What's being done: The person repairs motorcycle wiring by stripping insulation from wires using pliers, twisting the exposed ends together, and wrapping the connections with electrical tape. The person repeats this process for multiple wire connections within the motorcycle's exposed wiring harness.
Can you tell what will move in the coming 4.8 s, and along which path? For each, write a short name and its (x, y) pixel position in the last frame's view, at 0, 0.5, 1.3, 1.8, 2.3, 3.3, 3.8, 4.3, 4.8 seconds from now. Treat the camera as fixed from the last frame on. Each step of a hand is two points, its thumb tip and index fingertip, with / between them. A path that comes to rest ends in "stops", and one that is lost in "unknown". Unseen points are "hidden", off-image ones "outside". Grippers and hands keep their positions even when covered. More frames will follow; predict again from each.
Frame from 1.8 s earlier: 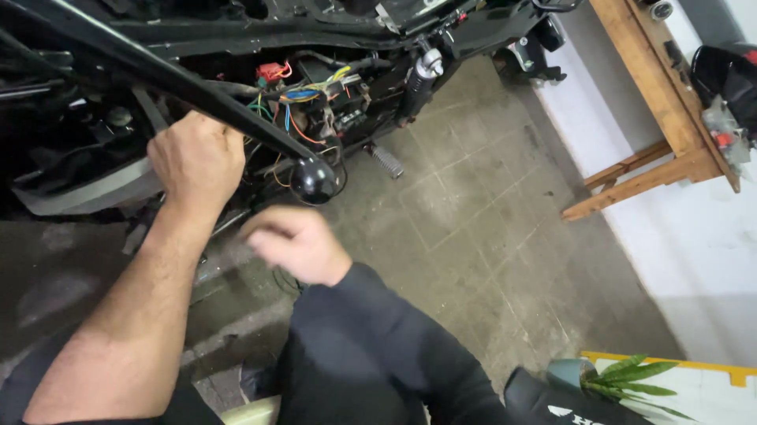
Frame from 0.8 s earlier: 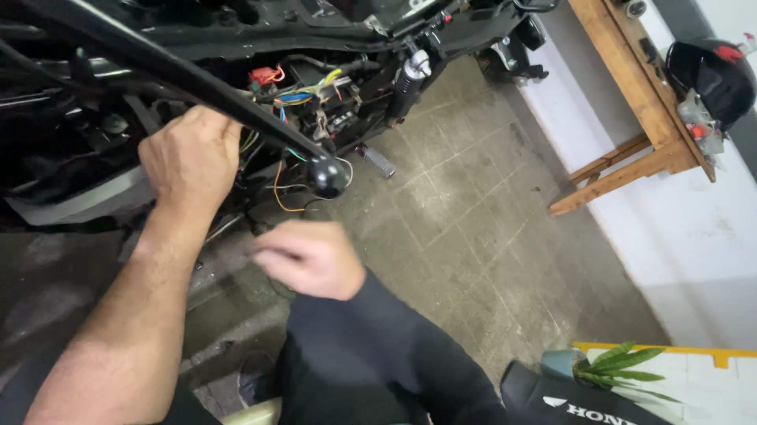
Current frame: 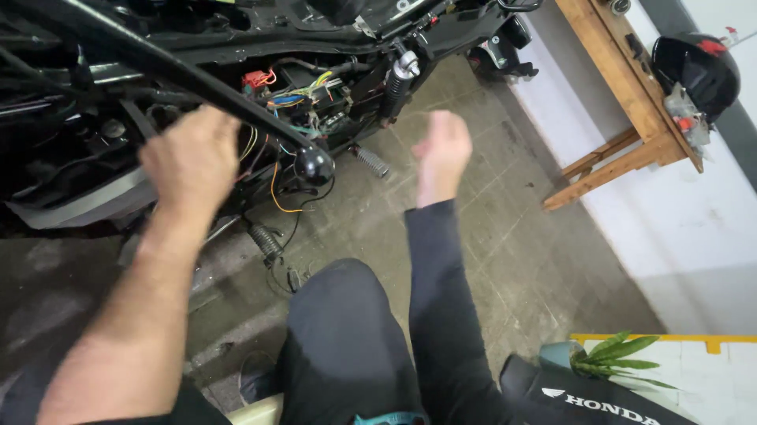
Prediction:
teal-handled diagonal cutters: hidden hidden (356, 419) (356, 419) (356, 419) (356, 419) (356, 419) outside (394, 406)
short beige wire: hidden hidden (271, 243) (275, 246) (275, 238) (264, 212) (206, 251) outside (287, 386)
left hand: (239, 120)/(230, 118) (254, 170)/(229, 141) (248, 202)/(230, 194) (253, 206)/(242, 179) (271, 194)/(262, 183) (268, 207)/(272, 187) (209, 171)/(216, 177) (252, 304)/(255, 306) (311, 383)/(298, 388)
right hand: (444, 114)/(432, 119) (291, 178)/(289, 180) (266, 194)/(267, 202) (301, 177)/(291, 186) (289, 184)/(282, 194) (298, 191)/(288, 194) (342, 403)/(331, 360) outside/(342, 394) (413, 413)/(374, 381)

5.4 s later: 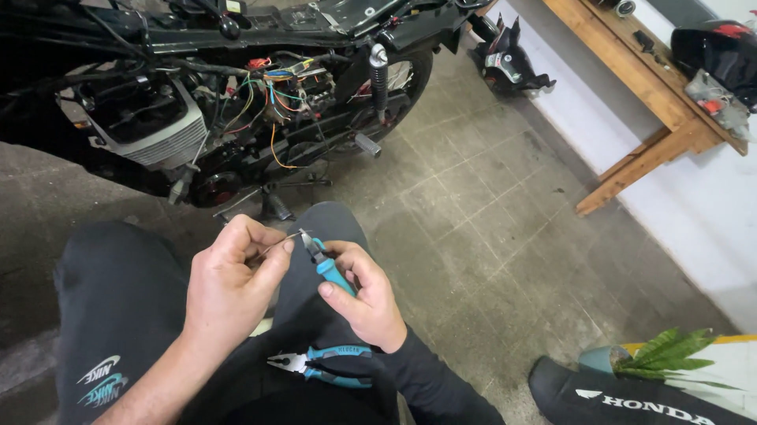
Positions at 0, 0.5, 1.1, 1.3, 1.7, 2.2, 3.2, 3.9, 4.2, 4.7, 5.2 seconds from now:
teal-handled diagonal cutters: (328, 267) (353, 253) (318, 273) (318, 275) (319, 274) (317, 276) (327, 261) (307, 278) (305, 286) (357, 248) (313, 268)
short beige wire: (272, 247) (267, 250) (283, 253) (285, 255) (279, 252) (291, 254) (288, 258) (284, 256) (279, 265) (264, 255) (274, 247)
left hand: (288, 245)/(274, 251) (279, 247)/(276, 246) (284, 262)/(273, 209) (288, 265)/(276, 217) (276, 260)/(277, 262) (285, 267)/(285, 262) (280, 278)/(276, 298) (296, 277)/(271, 264) (295, 287)/(267, 274) (276, 260)/(268, 261) (269, 251)/(280, 262)
right hand: (321, 289)/(337, 278) (351, 269)/(348, 253) (312, 297)/(332, 282) (311, 298)/(331, 284) (312, 295)/(331, 281) (309, 295)/(332, 282) (319, 283)/(340, 277) (304, 299)/(321, 287) (299, 307)/(318, 299) (354, 258)/(346, 241) (310, 286)/(321, 272)

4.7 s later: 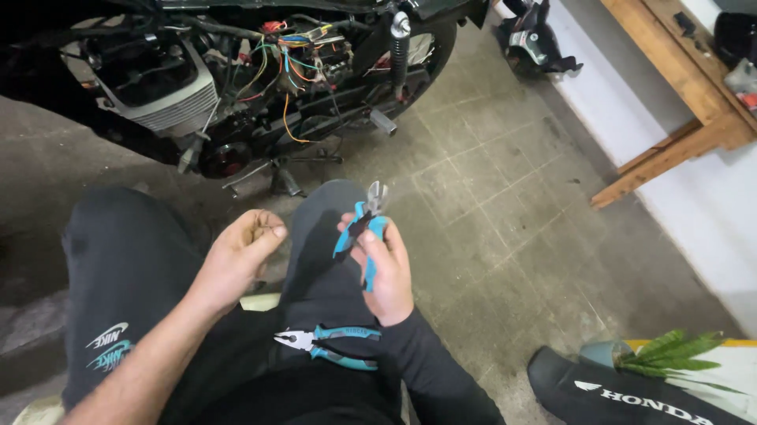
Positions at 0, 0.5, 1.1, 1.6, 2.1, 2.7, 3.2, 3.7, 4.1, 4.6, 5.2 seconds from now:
teal-handled diagonal cutters: (368, 228) (322, 246) (319, 252) (313, 258) (365, 236) (325, 248) (321, 269) (314, 272) (315, 271) (315, 268) (320, 265)
short beige wire: (272, 230) (282, 222) (283, 227) (279, 238) (264, 240) (251, 238) (261, 220) (280, 249) (283, 250) (273, 256) (279, 254)
left hand: (284, 236)/(276, 237) (277, 226)/(288, 238) (286, 237)/(284, 247) (302, 251)/(268, 251) (296, 240)/(246, 254) (249, 217)/(286, 206) (247, 244)/(241, 271) (271, 276)/(253, 282) (271, 281)/(249, 284) (283, 276)/(276, 259) (280, 266)/(279, 254)
right hand: (365, 238)/(357, 220) (318, 264)/(330, 250) (314, 270)/(336, 260) (303, 280)/(313, 275) (355, 240)/(350, 231) (332, 260)/(328, 259) (332, 283)/(314, 270) (316, 293)/(303, 260) (315, 296)/(319, 276) (316, 290)/(342, 278) (316, 284)/(331, 271)

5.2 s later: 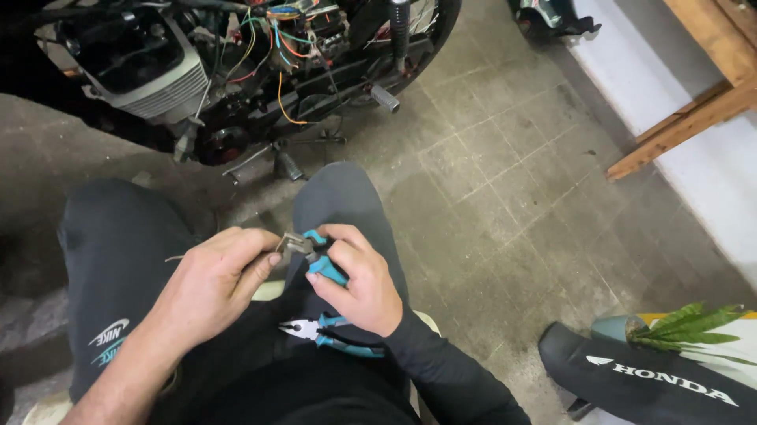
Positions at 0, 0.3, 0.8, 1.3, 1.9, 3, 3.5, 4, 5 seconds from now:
teal-handled diagonal cutters: (317, 259) (315, 260) (318, 262) (318, 255) (312, 268) (293, 275) (320, 241) (319, 242) (305, 257)
short beige wire: (274, 248) (279, 247) (281, 252) (279, 232) (273, 257) (192, 190) (271, 243) (254, 238) (272, 232)
left hand: (276, 260)/(274, 248) (282, 264)/(277, 253) (284, 268)/(278, 257) (236, 235)/(273, 223) (301, 269)/(261, 273) (185, 212)/(216, 187) (230, 241)/(261, 222) (261, 267)/(257, 236) (267, 246)/(268, 241)
right hand: (313, 278)/(330, 265) (310, 281)/(324, 265) (317, 279)/(336, 270) (315, 269)/(337, 264) (308, 291)/(322, 280) (297, 291)/(283, 276) (304, 263)/(302, 251) (310, 268)/(321, 260) (304, 286)/(308, 277)

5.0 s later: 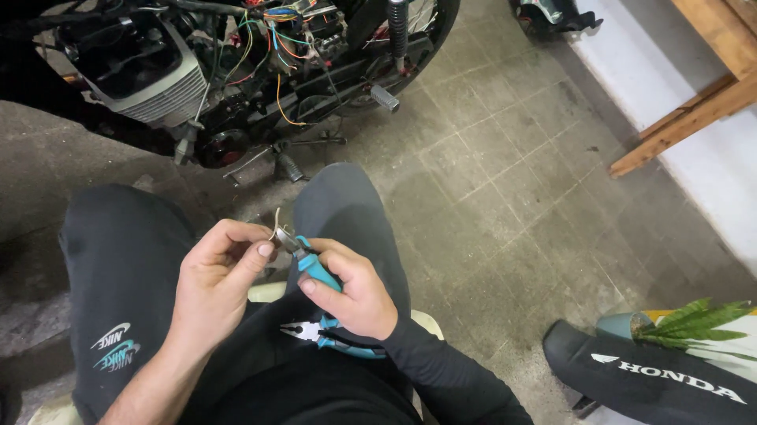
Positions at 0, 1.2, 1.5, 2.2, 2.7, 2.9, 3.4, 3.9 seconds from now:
teal-handled diagonal cutters: (305, 257) (309, 258) (306, 267) (322, 245) (301, 262) (299, 265) (370, 214) (315, 293)
short beige wire: (272, 233) (275, 243) (250, 226) (249, 231) (258, 240) (256, 232) (256, 250) (274, 235)
left hand: (267, 247)/(268, 242) (271, 254)/(270, 242) (290, 270)/(269, 258) (284, 256)/(231, 267) (291, 264)/(250, 272) (290, 264)/(242, 274) (281, 256)/(228, 277) (289, 282)/(259, 282)
right hand: (305, 286)/(308, 277) (310, 280)/(323, 262) (305, 293)/(317, 281) (316, 268)/(314, 259) (299, 285)/(314, 272) (296, 289)/(310, 278) (380, 218)/(361, 219) (326, 307)/(302, 302)

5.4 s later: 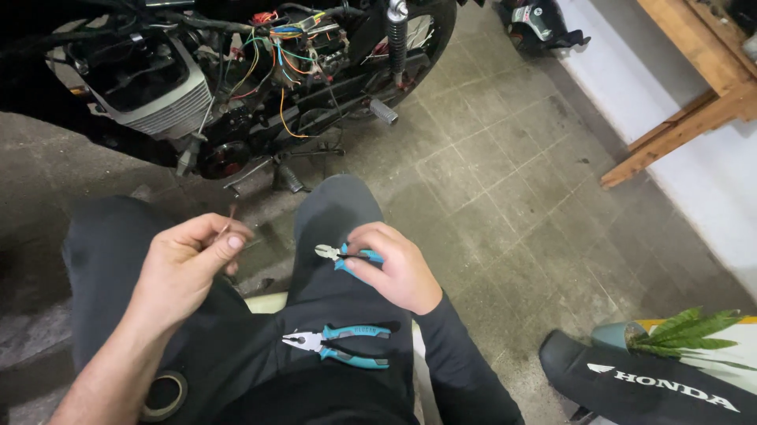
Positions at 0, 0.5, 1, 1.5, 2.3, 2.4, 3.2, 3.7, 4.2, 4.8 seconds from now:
teal-handled diagonal cutters: (349, 257) (350, 260) (355, 261) (355, 261) (355, 261) (355, 261) (355, 261) (355, 261) (330, 259) (308, 105)
short beige wire: (225, 230) (240, 234) (324, 283) (335, 268) (348, 251) (345, 233) (349, 225) stops
left hand: (240, 240)/(249, 236) (248, 236)/(257, 235) (326, 295)/(322, 287) (302, 289)/(301, 283) (290, 277)/(281, 281) (290, 256)/(283, 258) (309, 235)/(304, 236) (293, 237)/(282, 229) (246, 145)/(239, 142) (253, 83)/(249, 74)
right hand: (348, 267)/(355, 253) (355, 264)/(357, 250) (328, 287)/(330, 278) (371, 250)/(375, 253) (408, 225)/(406, 227) (399, 220)/(396, 221) (384, 229)/(380, 231) (406, 222)/(408, 211) (365, 295)/(355, 266) (330, 138)/(325, 138)

